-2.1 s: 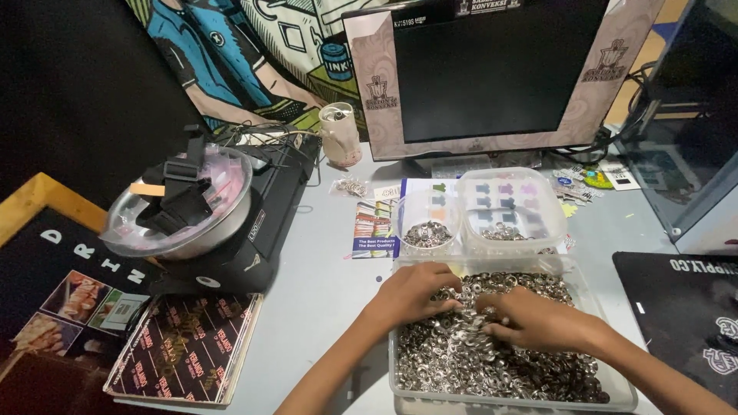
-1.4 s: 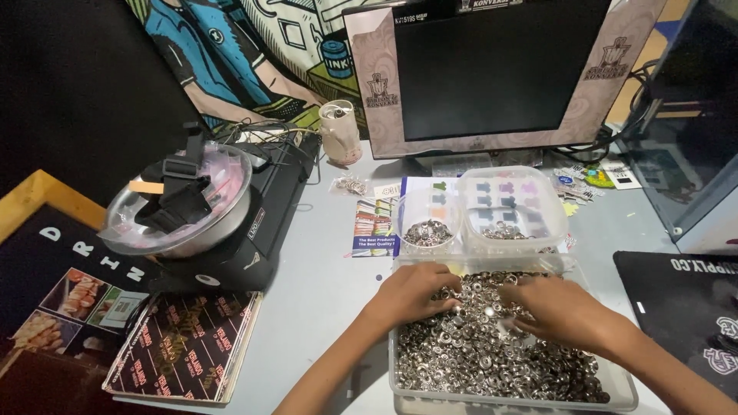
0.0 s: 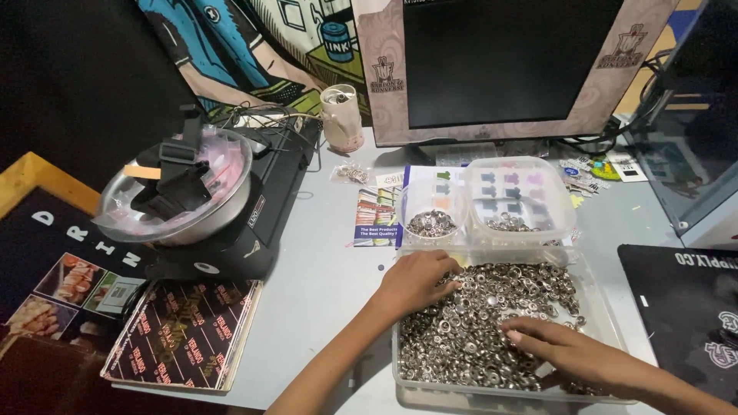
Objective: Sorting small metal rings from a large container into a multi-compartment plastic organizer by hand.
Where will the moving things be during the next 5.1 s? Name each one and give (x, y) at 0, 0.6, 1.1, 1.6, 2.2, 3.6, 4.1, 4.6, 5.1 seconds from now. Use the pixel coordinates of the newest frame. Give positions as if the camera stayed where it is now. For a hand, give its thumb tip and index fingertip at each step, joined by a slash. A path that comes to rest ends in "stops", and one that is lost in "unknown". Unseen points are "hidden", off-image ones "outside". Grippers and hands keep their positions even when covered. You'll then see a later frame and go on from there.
left hand: (459, 287)/(458, 274) (460, 285)/(459, 276) (459, 275)/(457, 273) (458, 274)/(458, 272) (460, 269)/(464, 267) (449, 281)/(459, 277) (453, 282)/(468, 273) (468, 271)/(473, 267) (467, 299)/(468, 291)
right hand: (511, 329)/(496, 325) (471, 313)/(464, 305) (491, 296)/(482, 290) (484, 297)/(476, 279) (477, 306)/(455, 296) (464, 327)/(468, 325) (475, 303)/(468, 294) (481, 271)/(474, 265) (503, 254)/(489, 242)

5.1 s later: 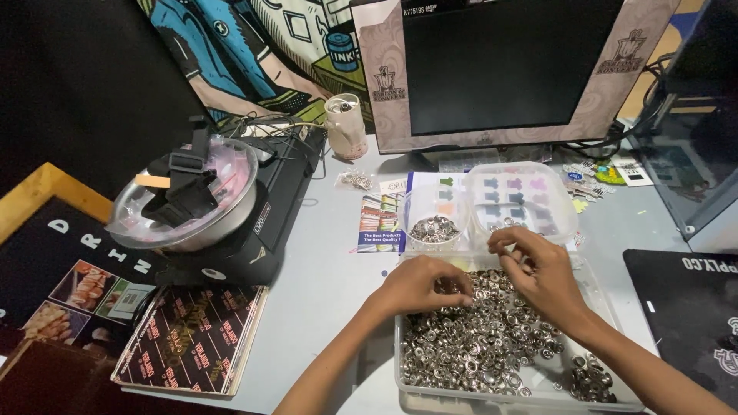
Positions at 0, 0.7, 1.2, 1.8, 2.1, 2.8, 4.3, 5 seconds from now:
left hand: (468, 303)/(469, 295) (463, 329)/(464, 319) (465, 286)/(463, 281) (470, 288)/(466, 276) (470, 303)/(470, 288) (461, 325)/(461, 318) (430, 233)/(424, 232) (437, 239)/(430, 238)
right hand: (504, 258)/(490, 246) (509, 246)/(506, 218) (472, 290)/(461, 273) (476, 289)/(467, 271) (494, 271)/(486, 267) (490, 279)/(478, 264) (461, 330)/(458, 326) (498, 297)/(485, 293)

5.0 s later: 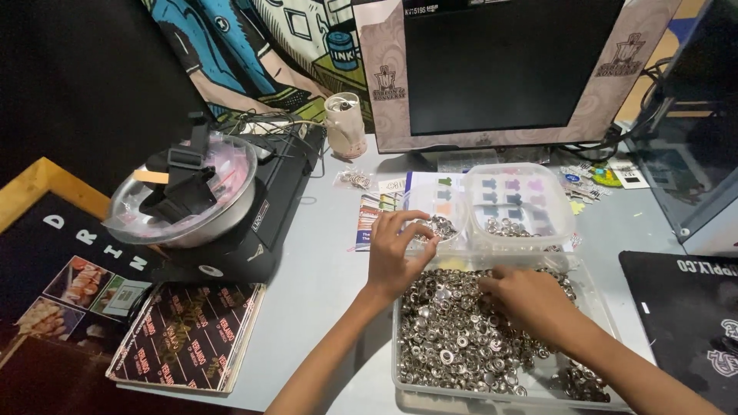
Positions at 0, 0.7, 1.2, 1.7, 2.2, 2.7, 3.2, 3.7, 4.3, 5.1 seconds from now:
left hand: (437, 238)/(430, 237) (463, 269)/(456, 269) (466, 269)/(469, 259) (458, 261)/(459, 255) (427, 235)/(431, 227) (442, 249)/(449, 242) (462, 268)/(463, 265) (467, 268)/(472, 263) (428, 234)/(429, 226) (427, 233)/(428, 224)
right hand: (497, 297)/(484, 293) (474, 352)/(471, 349) (475, 285)/(467, 279) (479, 283)/(471, 266) (469, 345)/(459, 341) (477, 344)/(473, 343) (467, 303)/(464, 305) (478, 280)/(473, 255) (461, 382)/(426, 360) (538, 316)/(505, 320)

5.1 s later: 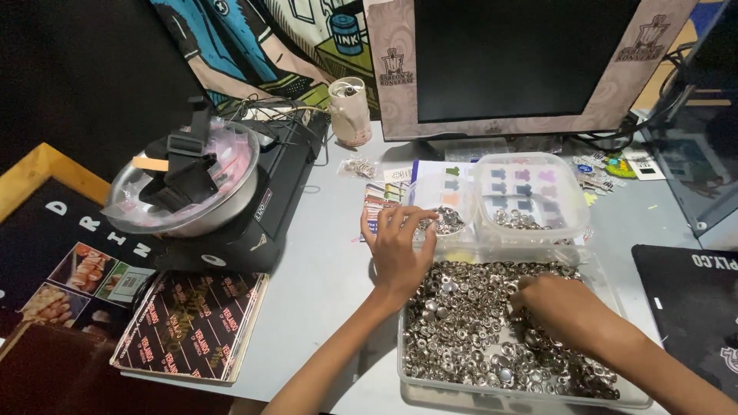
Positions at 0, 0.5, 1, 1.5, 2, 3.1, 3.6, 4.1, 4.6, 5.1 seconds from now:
left hand: (435, 225)/(436, 216) (450, 242)/(456, 236) (466, 282)/(477, 278) (457, 281)/(466, 275) (458, 282)/(467, 277) (460, 293)/(469, 282) (454, 284)/(473, 277) (464, 284)/(480, 269) (464, 284)/(472, 277) (469, 288)/(472, 280)
right hand: (547, 311)/(512, 315) (497, 351)/(438, 357) (530, 326)/(536, 339) (497, 324)/(485, 335) (495, 344)/(493, 346) (566, 211)/(559, 201) (502, 289)/(485, 284) (491, 292)/(473, 280) (534, 227)/(526, 225) (553, 247)/(553, 229)

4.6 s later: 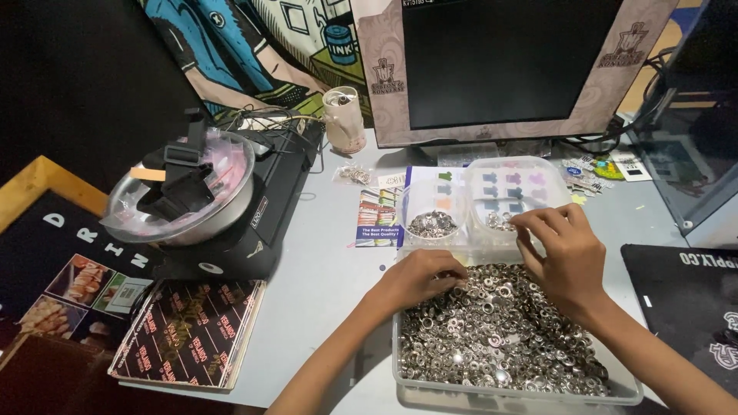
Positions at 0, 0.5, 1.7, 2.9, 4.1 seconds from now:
square clear plastic tub: (519, 201) (521, 203) (539, 176) (520, 199) (522, 198)
right hand: (523, 228)/(515, 226) (542, 247)/(542, 230) (563, 197)/(577, 188) (534, 245)/(554, 231) (548, 205)/(541, 198)

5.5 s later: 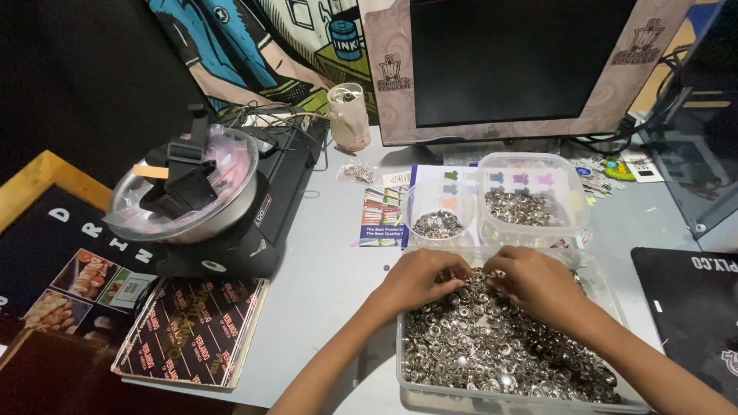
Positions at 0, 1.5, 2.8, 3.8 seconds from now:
small round clear plastic cup: (439, 213) (439, 213) (421, 212) (438, 211)
left hand: (461, 284)/(468, 278) (448, 245)/(446, 244) (416, 215)/(412, 213) (432, 235)/(424, 226)
right hand: (496, 286)/(488, 275) (490, 299)/(477, 296) (487, 326)/(483, 326) (478, 312)/(478, 314)

